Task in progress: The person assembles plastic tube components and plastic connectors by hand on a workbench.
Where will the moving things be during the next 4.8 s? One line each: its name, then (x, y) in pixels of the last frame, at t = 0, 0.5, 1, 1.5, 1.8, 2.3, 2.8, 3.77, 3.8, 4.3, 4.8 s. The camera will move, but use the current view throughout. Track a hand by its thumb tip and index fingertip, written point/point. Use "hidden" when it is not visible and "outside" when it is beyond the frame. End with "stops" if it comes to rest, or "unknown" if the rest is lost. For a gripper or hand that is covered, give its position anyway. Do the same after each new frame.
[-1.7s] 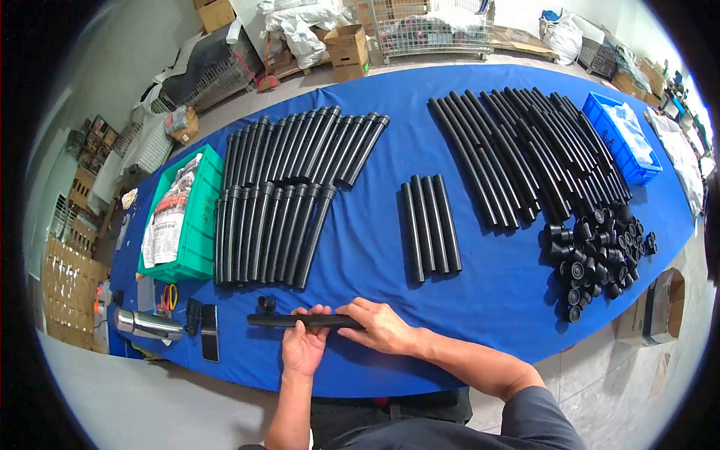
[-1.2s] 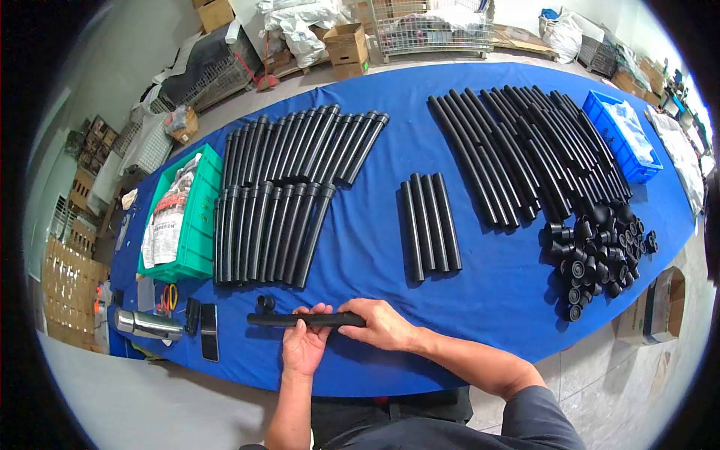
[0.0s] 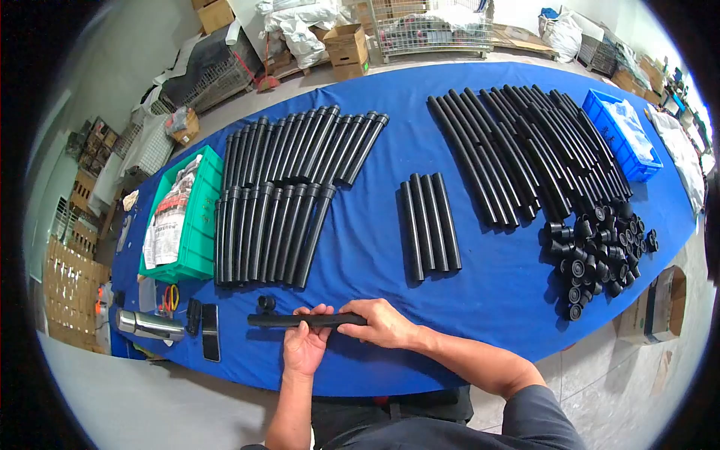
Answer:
right hand: (343, 331)/(345, 317) (340, 325)/(343, 314) (341, 329)/(342, 315) (336, 324)/(338, 304) (338, 327)/(336, 305) (343, 337)/(346, 328) (340, 324)/(340, 307) (341, 329)/(344, 319) (342, 331)/(345, 324) (344, 332)/(341, 323) (344, 328)/(341, 317)

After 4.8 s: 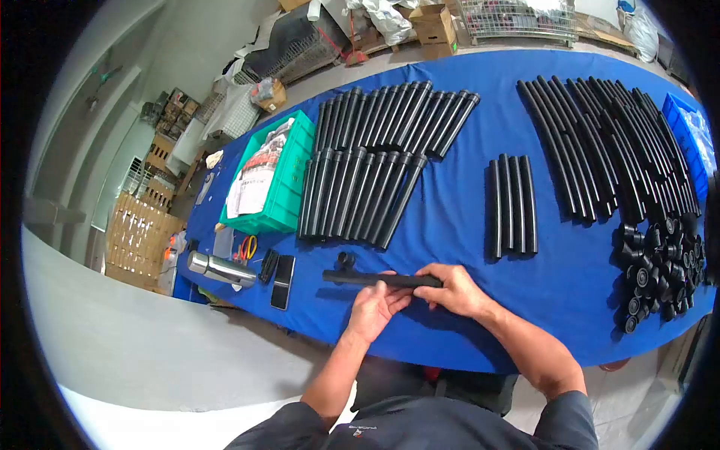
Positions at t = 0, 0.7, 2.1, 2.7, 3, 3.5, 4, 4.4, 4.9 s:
black plastic tube with connector: (382, 280) (383, 297) (378, 294) (397, 181) (444, 125) (472, 123) stops
plain black plastic tube: (496, 209) (496, 209) (496, 209) (496, 209) (496, 209) (496, 209) (496, 209) (496, 209) (473, 210)
left hand: (388, 286)/(394, 277) (385, 310)/(385, 287) (382, 307)/(387, 284) (392, 198)/(385, 180) (447, 143)/(434, 133) (483, 129)/(471, 123) (478, 126)/(466, 113) (500, 197)/(502, 181) (484, 216)/(473, 180)
right hand: (418, 291)/(417, 281) (420, 300)/(417, 279) (420, 296)/(416, 286) (433, 257)/(423, 260) (422, 276)/(420, 275) (421, 279)/(421, 276) (420, 281)/(422, 276) (417, 303)/(429, 300) (415, 318)/(431, 311)

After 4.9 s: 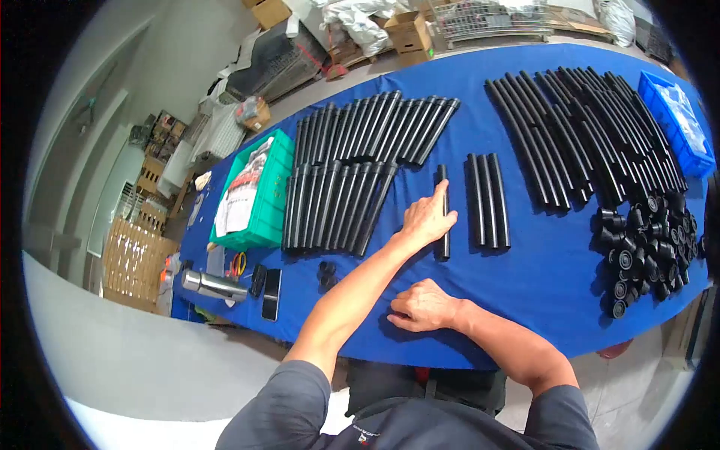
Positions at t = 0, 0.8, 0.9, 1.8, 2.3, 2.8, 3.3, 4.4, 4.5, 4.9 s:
plain black plastic tube: (444, 211) (380, 288) (380, 288) (380, 288) (379, 286) (366, 288) (368, 300) stops
black plastic connector cap: (326, 282) (326, 282) (322, 283) (436, 239) stops
left hand: (455, 216)/(442, 182) (349, 285)/(327, 271) (337, 281)/(312, 273) (442, 249)/(440, 221) (388, 293)/(372, 275) (363, 301)/(361, 284) (368, 321)/(364, 308) (358, 444)/(365, 443) (366, 445)/(376, 443) (351, 442)/(364, 442)
right hand: (393, 318)/(408, 311) (402, 271)/(421, 281) (402, 266)/(418, 277) (401, 305)/(412, 301) (399, 298)/(409, 296) (387, 299)/(388, 273) (391, 302)/(388, 288) stops

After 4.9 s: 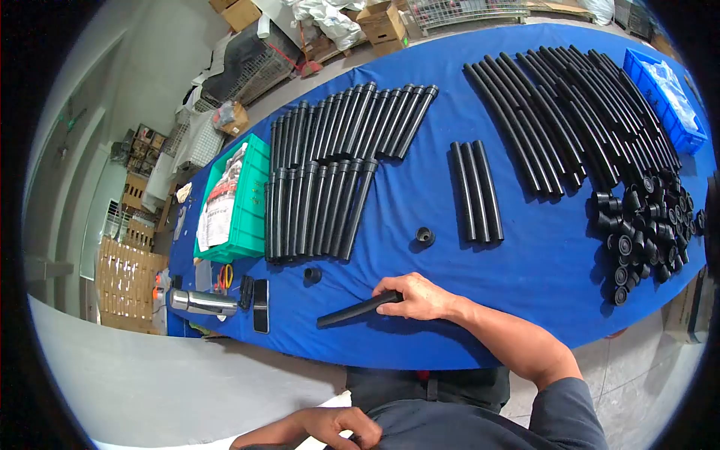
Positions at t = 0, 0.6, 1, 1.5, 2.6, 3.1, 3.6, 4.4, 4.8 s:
plain black plastic tube: (359, 308) (358, 308) (360, 317) (367, 324) (349, 310) (363, 312) (361, 323) stops
left hand: outside (353, 334)/(342, 312) (363, 333)/(354, 312) (355, 337)/(360, 326) (325, 314)/(334, 304) (362, 318)/(347, 301) (363, 338)/(356, 321) (360, 338)/(354, 322) (362, 332)/(358, 320)
right hand: (382, 312)/(380, 296) (380, 310)/(378, 295) (388, 319)/(363, 304) (392, 327)/(366, 316) (387, 329)/(365, 308) (385, 321)/(363, 303) (386, 322)/(360, 310) stops

